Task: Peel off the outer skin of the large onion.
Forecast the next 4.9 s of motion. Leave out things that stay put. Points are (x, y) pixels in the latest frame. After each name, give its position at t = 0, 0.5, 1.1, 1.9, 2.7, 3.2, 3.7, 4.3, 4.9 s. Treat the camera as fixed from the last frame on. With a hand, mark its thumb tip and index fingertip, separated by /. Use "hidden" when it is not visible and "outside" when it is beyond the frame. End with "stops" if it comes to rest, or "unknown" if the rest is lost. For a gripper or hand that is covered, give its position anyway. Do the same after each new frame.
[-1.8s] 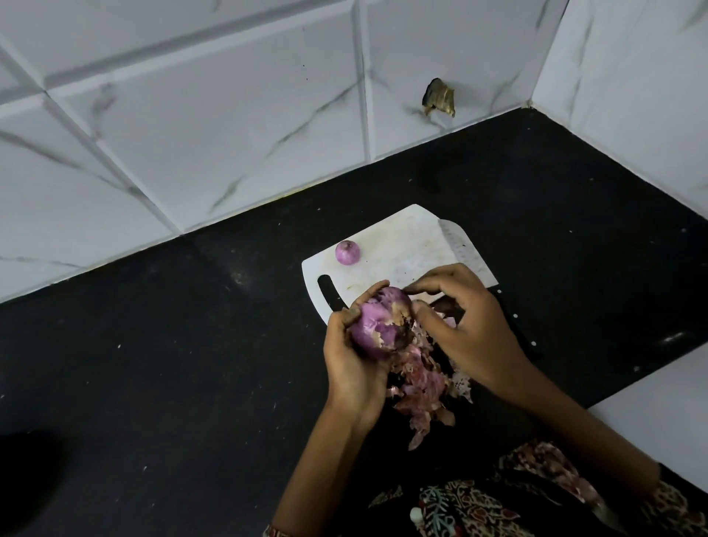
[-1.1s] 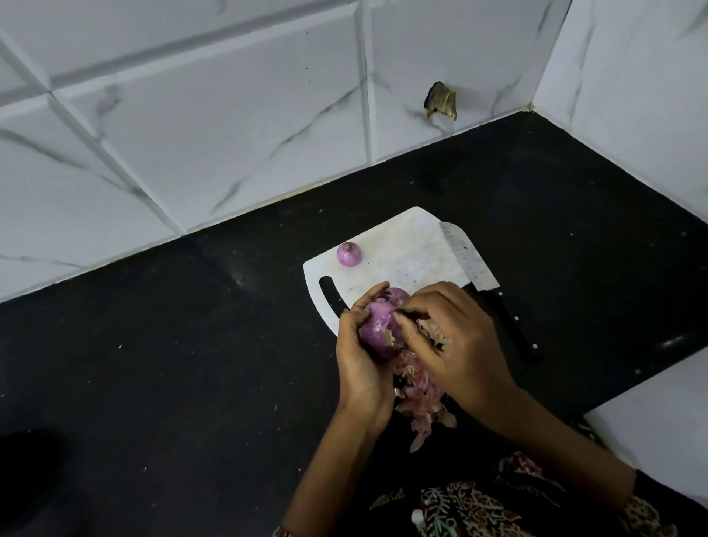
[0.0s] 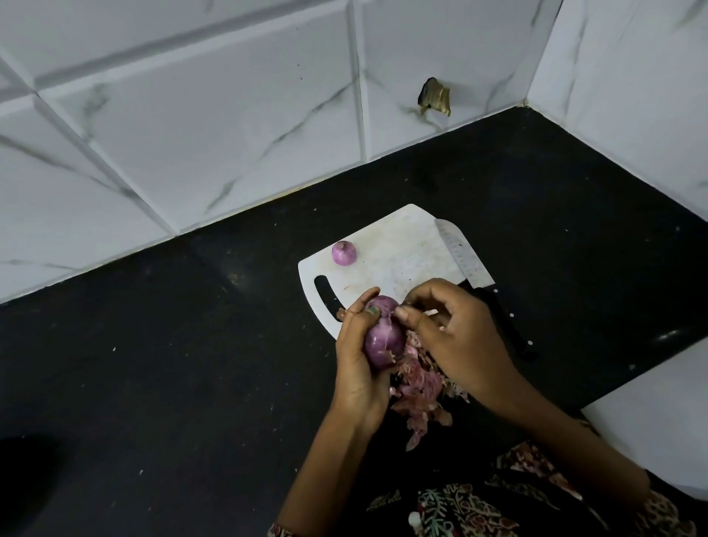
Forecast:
left hand: (379, 308)/(386, 290) (373, 301)/(390, 289) (383, 303)/(396, 290) (401, 300)/(397, 291) (378, 310)/(387, 296) (381, 297)/(395, 293) (378, 303)/(396, 306) (371, 310)/(395, 304) (357, 296)/(403, 304)
right hand: (396, 308)/(398, 307) (405, 305)/(404, 298) (387, 322)/(390, 299) (402, 305)/(397, 302) (432, 291)/(422, 293) (406, 307)/(396, 290) (409, 313)/(402, 302) (405, 316)/(402, 309) (406, 323)/(402, 307)

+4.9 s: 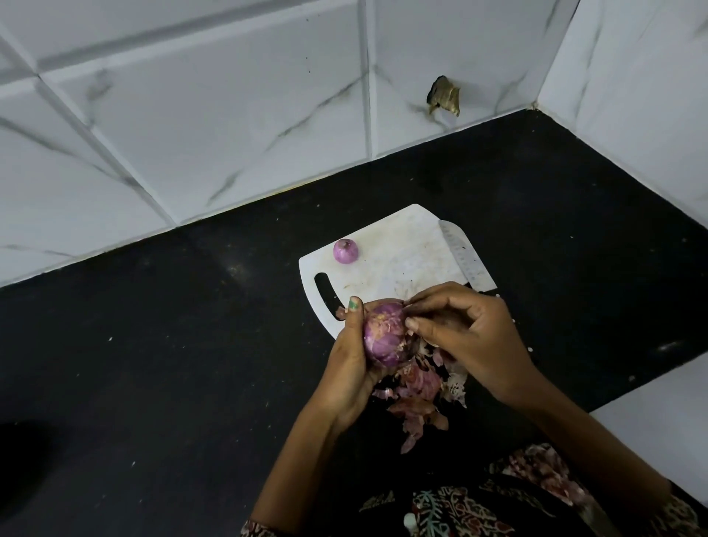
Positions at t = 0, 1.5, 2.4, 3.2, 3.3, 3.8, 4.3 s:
large red onion: (387, 334) (389, 346) (386, 342) (406, 353) (405, 352) (378, 350) (376, 354)
left hand: (359, 297)/(404, 307) (365, 298)/(415, 330) (359, 290)/(407, 327) (398, 305)/(421, 315) (411, 309)/(414, 312) (367, 322)/(395, 313) (367, 298)/(395, 316)
right hand: (407, 326)/(404, 310) (404, 331)/(401, 331) (385, 343)/(387, 324) (413, 314)/(408, 308) (416, 310)/(414, 307) (438, 295)/(425, 298) (380, 344)/(370, 329)

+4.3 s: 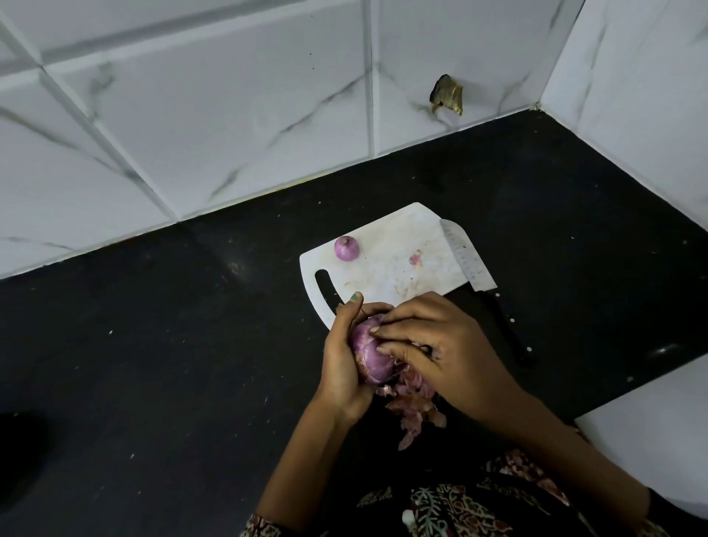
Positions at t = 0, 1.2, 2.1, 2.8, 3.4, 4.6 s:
large red onion: (375, 350) (383, 354) (374, 341) (384, 344) (389, 341) (374, 328)
left hand: (367, 294)/(395, 313) (392, 314)/(404, 314) (366, 304)/(390, 295) (378, 297)/(412, 314) (381, 304)/(407, 308) (378, 297)/(386, 291)
right hand: (379, 340)/(370, 325) (397, 322)/(391, 314) (421, 304)/(417, 308) (405, 312)/(401, 312) (418, 306)/(406, 305) (383, 345)/(383, 335)

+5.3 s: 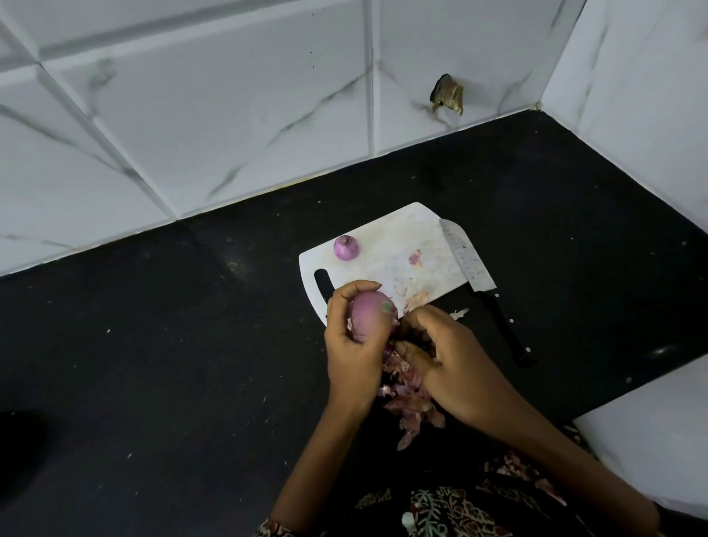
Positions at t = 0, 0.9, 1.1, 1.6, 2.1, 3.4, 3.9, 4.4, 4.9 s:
large red onion: (373, 319) (370, 313) (371, 313) (379, 315) (361, 312) (382, 333) (393, 339) (396, 332) (396, 326)
left hand: (387, 306)/(382, 288) (366, 301)/(375, 282) (365, 300)/(375, 281) (388, 301)/(388, 280) (335, 288)/(355, 270) (359, 276)/(411, 306) (376, 282)/(417, 314) (378, 281)/(415, 310) (376, 280)/(412, 303)
right hand: (394, 340)/(390, 334) (387, 334)/(385, 329) (387, 336)/(386, 330) (388, 331)/(383, 335) (411, 317)/(409, 317) (393, 322)/(390, 310) (403, 323)/(405, 322) (413, 313)/(409, 309) (421, 307)/(417, 303)

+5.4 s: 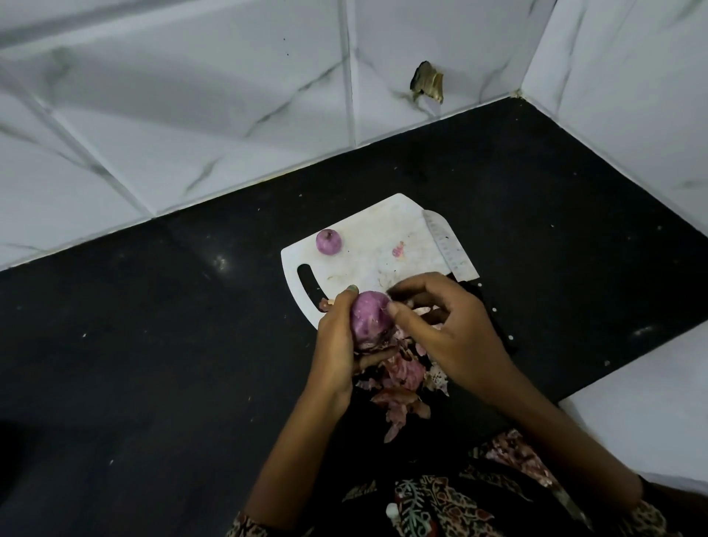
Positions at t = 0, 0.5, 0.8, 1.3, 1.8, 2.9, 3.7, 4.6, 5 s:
large red onion: (372, 319) (354, 314) (349, 313) (357, 306) (359, 309) (348, 307) (367, 336) (358, 305) (351, 306)
left hand: (357, 286)/(386, 297) (352, 284)/(367, 272) (328, 287)/(355, 279) (320, 274)/(372, 278) (332, 269)/(381, 279) (314, 282)/(366, 286) (335, 287)/(362, 264) (333, 285)/(377, 293) (330, 287)/(364, 290)
right hand: (389, 307)/(387, 291) (433, 265)/(419, 283) (406, 305)/(406, 276) (393, 293)/(388, 279) (387, 300)/(383, 297) (378, 321)/(369, 302) (364, 336)/(365, 299) (367, 328)/(380, 285) (374, 323)/(373, 302)

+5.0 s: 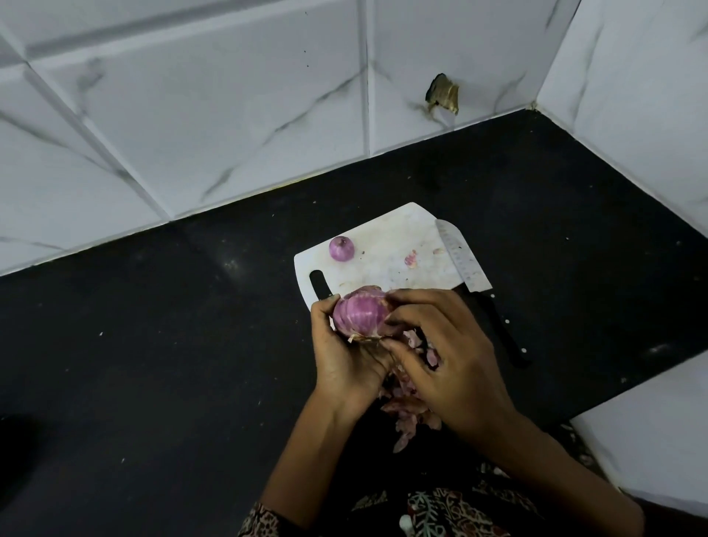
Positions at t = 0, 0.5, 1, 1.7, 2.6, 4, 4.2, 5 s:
left hand: (344, 294)/(379, 298) (335, 288)/(365, 289) (356, 292)/(389, 303) (387, 286)/(363, 278) (379, 298)/(357, 282) (372, 294)/(333, 287) (372, 288)/(337, 289) (348, 294)/(370, 301)
right hand: (389, 331)/(389, 310) (393, 329)/(396, 322) (396, 330)/(391, 291) (386, 322)/(393, 302) (402, 321)/(399, 316) (391, 313)/(391, 307) (396, 311)/(388, 306) (446, 299)/(429, 289)

